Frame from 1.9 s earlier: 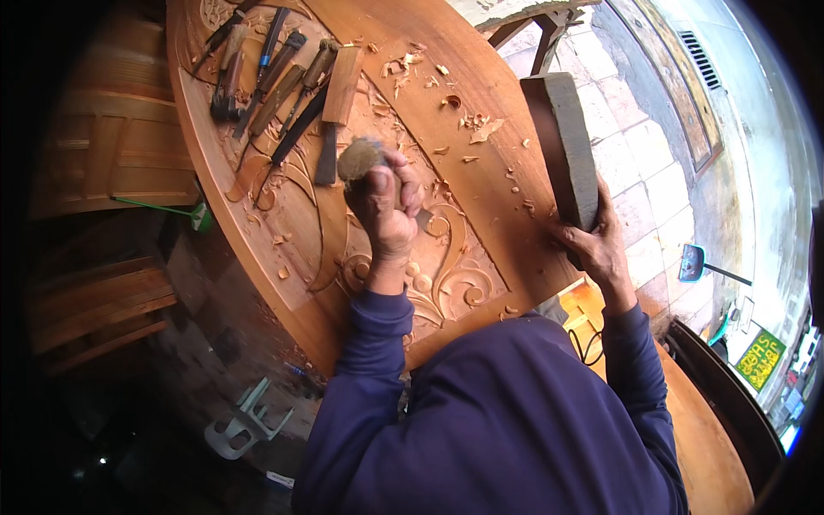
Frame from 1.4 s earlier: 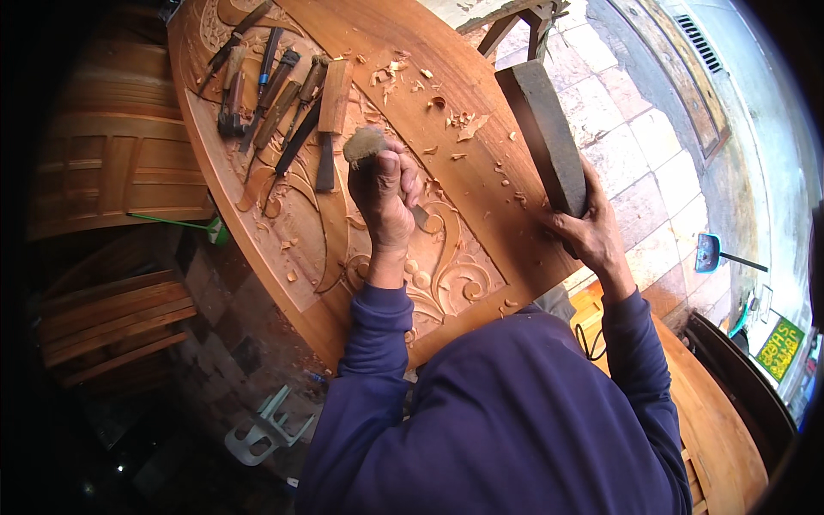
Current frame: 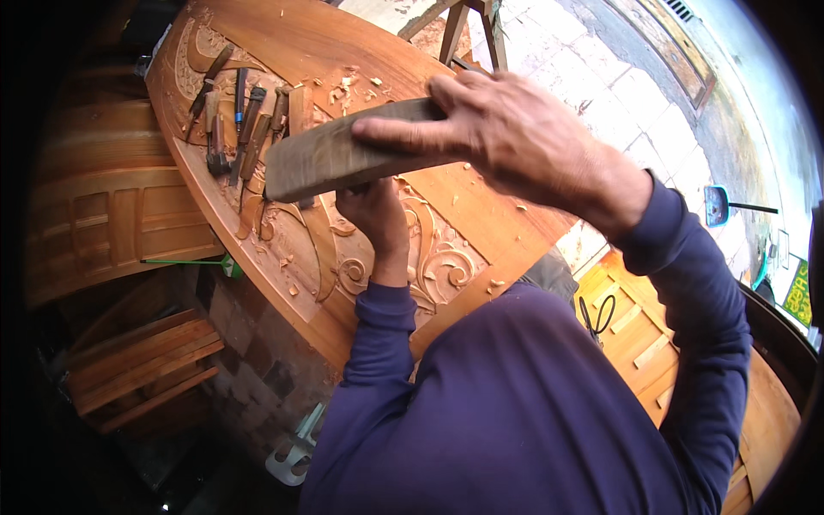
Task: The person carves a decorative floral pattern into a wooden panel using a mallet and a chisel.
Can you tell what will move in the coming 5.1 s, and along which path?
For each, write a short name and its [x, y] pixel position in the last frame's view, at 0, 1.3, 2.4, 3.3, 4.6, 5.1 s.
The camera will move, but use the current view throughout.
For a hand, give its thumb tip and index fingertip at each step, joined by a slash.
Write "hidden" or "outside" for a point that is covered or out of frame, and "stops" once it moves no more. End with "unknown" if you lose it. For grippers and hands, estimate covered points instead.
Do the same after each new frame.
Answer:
dark wooden block mallet: [367, 147] [561, 142] [557, 73] [319, 96] [289, 170] [277, 199]
chisel with worn round-topped handle: [373, 196] [352, 192] [357, 167] [361, 167] [344, 200] [349, 216]
left hand: [376, 152]/[370, 153] [374, 170]/[379, 168] [348, 133]/[378, 142] [362, 126]/[375, 145] [325, 166]/[347, 190] [324, 197]/[345, 213]
right hand: [458, 126]/[386, 96] [554, 217]/[575, 153] [526, 165]/[565, 92] [414, 108]/[336, 67] [342, 127]/[276, 145] [316, 171]/[268, 186]

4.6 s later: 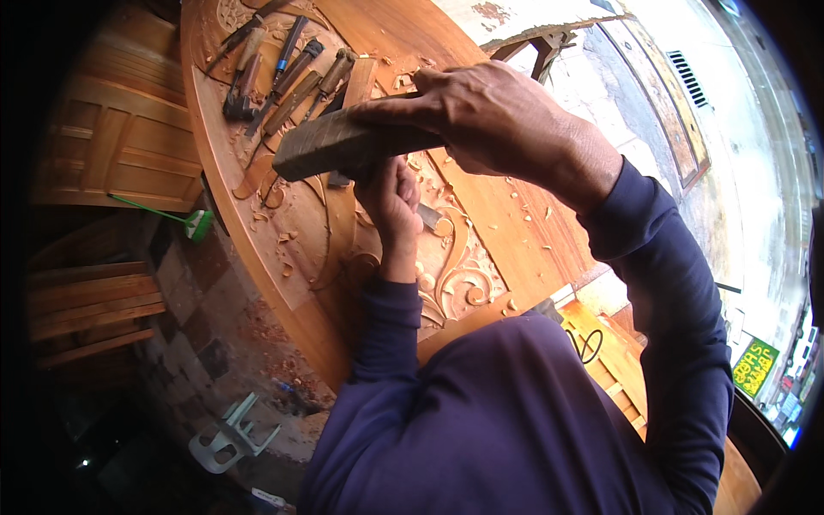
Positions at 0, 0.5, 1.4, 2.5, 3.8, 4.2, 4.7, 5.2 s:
dark wooden block mallet: [363, 138] [348, 163] [596, 179] [596, 184] [472, 164] [592, 186] [612, 186] [608, 187]
chisel with worn round-topped handle: [390, 191] [387, 208] [508, 282] [423, 185] [412, 215] [409, 235] [450, 277] [479, 318]
left hand: [384, 148]/[395, 182] [366, 180]/[382, 204] [568, 313]/[543, 263] [405, 174]/[429, 176] [437, 179]/[420, 171] [438, 224]/[418, 193] [492, 273]/[463, 225] [511, 310]/[514, 262]
right hand: [436, 116]/[363, 104] [405, 150]/[341, 144] [564, 232]/[589, 198] [569, 226]/[591, 193] [554, 182]/[499, 147] [569, 234]/[599, 192] [592, 223]/[603, 191] [591, 219]/[600, 193]

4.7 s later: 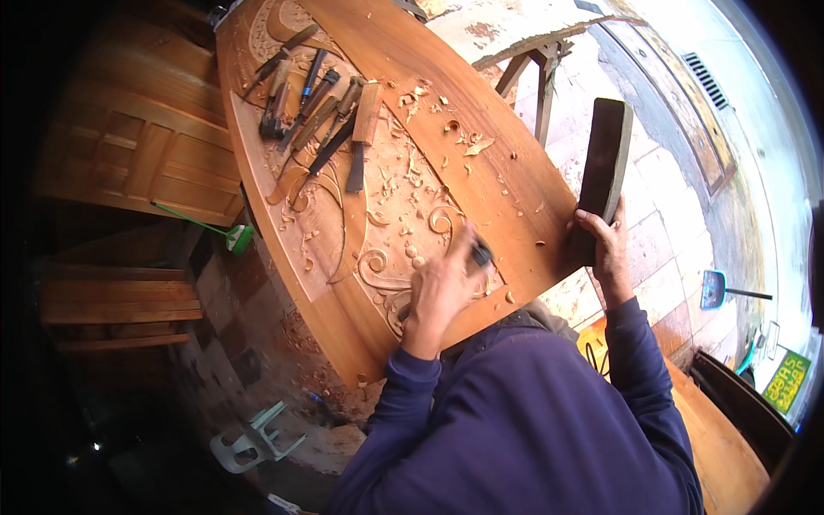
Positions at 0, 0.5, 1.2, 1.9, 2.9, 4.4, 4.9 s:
dark wooden block mallet: [601, 178] [599, 179] [610, 182] [610, 186] [607, 134] [423, 76] [451, 107]
chisel with worn round-topped handle: [451, 273] [480, 314] [440, 337] [441, 321] [394, 176] [420, 157] [439, 162]
left hand: [491, 270]/[463, 225] [513, 309]/[511, 258] [471, 331]/[457, 280] [478, 322]/[463, 292] [346, 148]/[377, 142] [440, 128]/[433, 129] [465, 131]/[460, 128]
right hand: [582, 215]/[596, 185] [582, 211]/[593, 187] [595, 205]/[607, 187] [590, 209]/[604, 190] [570, 205]/[605, 155] [486, 97]/[460, 58] [512, 117]/[485, 73]

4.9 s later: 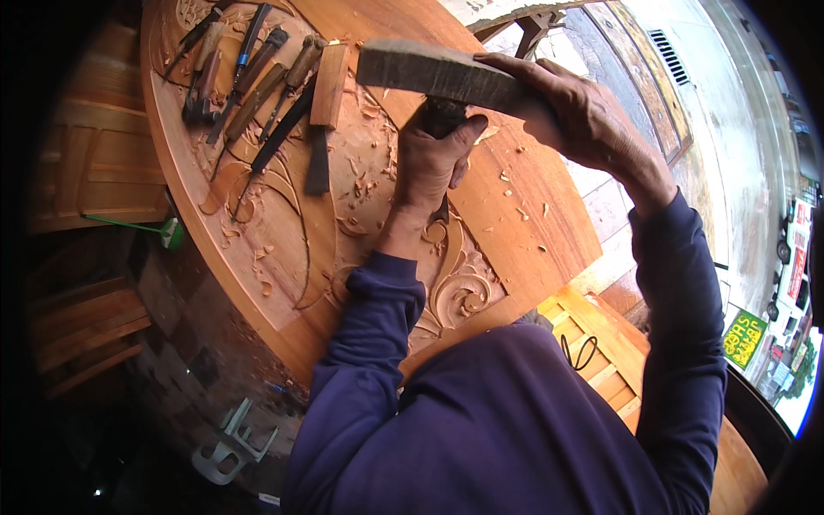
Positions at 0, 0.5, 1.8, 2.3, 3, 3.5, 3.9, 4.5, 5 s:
dark wooden block mallet: [457, 80] [582, 64] [449, 75] [441, 76] [624, 197] [603, 174] [608, 176] [624, 164] [515, 78]
chisel with worn round-topped handle: [440, 154] [487, 159] [421, 152] [434, 148] [372, 241] [396, 275] [351, 306] [354, 219] [360, 216]
left hand: [482, 117]/[469, 111] [533, 160]/[529, 143] [464, 122]/[447, 106] [473, 127]/[464, 117] [407, 225]/[389, 212] [415, 265]/[404, 257] [377, 291]/[350, 273] [284, 193]/[314, 187] [312, 188]/[341, 209]
right hand: [534, 102]/[514, 45] [567, 156]/[584, 87] [531, 102]/[497, 47] [523, 105]/[489, 47] [560, 241]/[594, 216] [549, 229]/[572, 212] [550, 232]/[574, 214] [554, 228]/[585, 192] [453, 167]/[504, 47]

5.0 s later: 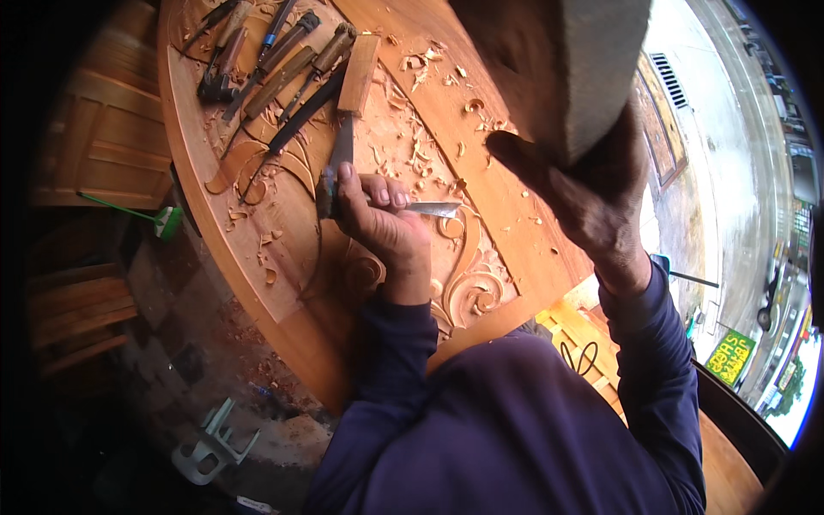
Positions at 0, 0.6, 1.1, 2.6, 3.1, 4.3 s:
dark wooden block mallet: [566, 77] [315, 170] [265, 121] [431, 78] [522, 16] [476, 88]
chisel with worn round-topped handle: [384, 203] [388, 204] [391, 189] [445, 147] [463, 148] [469, 163]
left hand: [338, 169]/[364, 195] [346, 171]/[362, 191] [356, 152]/[375, 182] [467, 107]/[459, 117] [487, 110]/[481, 126] [498, 123]/[496, 126]
right hand: [501, 151]/[558, 50] [335, 119]/[275, 132] [353, 85]/[292, 85] [502, 71]/[451, 32] [530, 64]/[509, 17] [539, 105]/[500, 56]

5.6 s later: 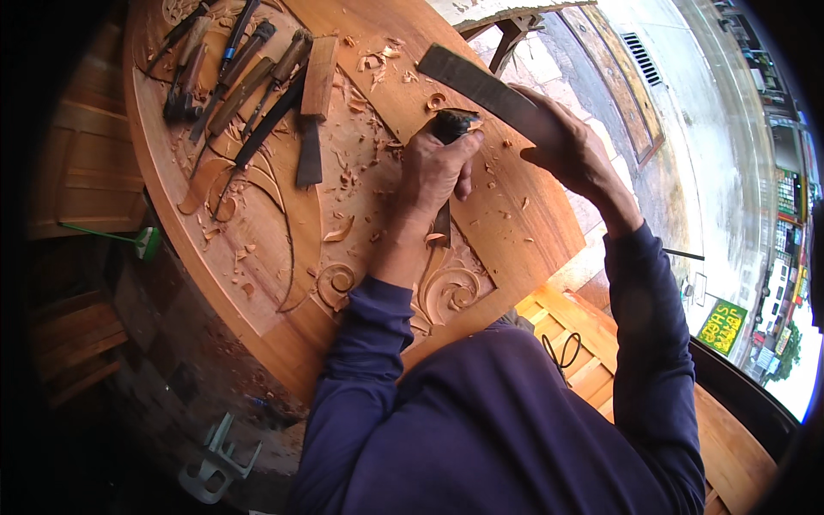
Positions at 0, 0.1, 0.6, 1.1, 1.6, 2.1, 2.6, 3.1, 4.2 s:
dark wooden block mallet: [496, 99] [518, 107] [568, 184] [560, 182] [555, 177] [448, 110] [528, 169] [416, 70] [435, 106]
chisel with worn round-topped handle: [447, 171] [435, 175] [409, 263] [367, 341] [307, 326] [315, 328] [404, 257] [375, 335] [395, 142]
left hand: [479, 136]/[475, 148] [465, 144]/[461, 153] [436, 256]/[427, 234] [389, 328]/[376, 318] [340, 318]/[284, 274] [353, 322]/[303, 269] [443, 278]/[444, 215] [398, 337]/[381, 289] [316, 110]/[346, 76]
right hand: [529, 157]/[514, 95] [541, 173]/[545, 112] [547, 236]/[573, 192] [539, 236]/[566, 188] [535, 224]/[559, 176] [478, 159]/[487, 102] [518, 221]/[557, 175] [439, 118]/[436, 69] [408, 86]/[346, 74]

